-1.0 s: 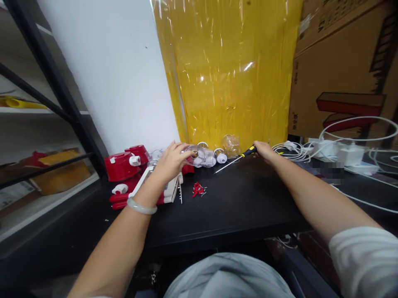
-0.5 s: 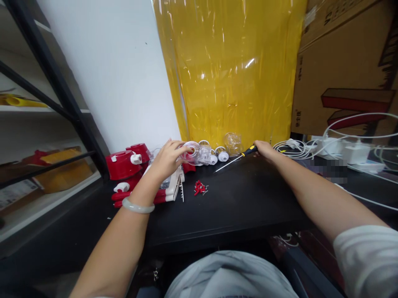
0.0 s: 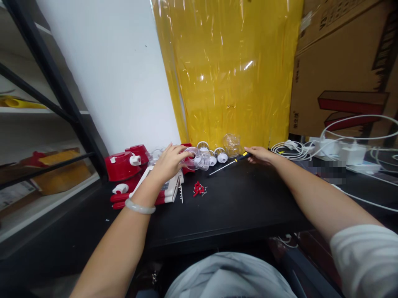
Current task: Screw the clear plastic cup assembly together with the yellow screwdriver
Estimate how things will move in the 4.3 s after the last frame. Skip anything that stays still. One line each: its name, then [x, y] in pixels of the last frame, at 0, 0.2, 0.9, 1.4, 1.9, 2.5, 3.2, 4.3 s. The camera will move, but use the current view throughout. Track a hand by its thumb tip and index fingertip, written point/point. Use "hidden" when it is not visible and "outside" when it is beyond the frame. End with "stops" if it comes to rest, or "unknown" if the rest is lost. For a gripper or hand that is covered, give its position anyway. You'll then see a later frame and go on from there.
clear plastic cup housing: [191, 158] [193, 160] [200, 163] [207, 146] [208, 148] [189, 147] [193, 159] [197, 161]
small clear plastic lid: hidden hidden hidden [209, 161] [210, 166] [207, 179] stops
left hand: [184, 164]/[192, 157] [186, 164]/[194, 157] [193, 167]/[203, 157] [210, 148]/[198, 137] [211, 156]/[197, 140] [201, 156]/[189, 146] [180, 149]/[199, 156] [185, 151]/[202, 163]
right hand: [241, 149]/[247, 154] [239, 164]/[241, 160] [208, 178]/[204, 155] [207, 159]/[208, 152] unknown

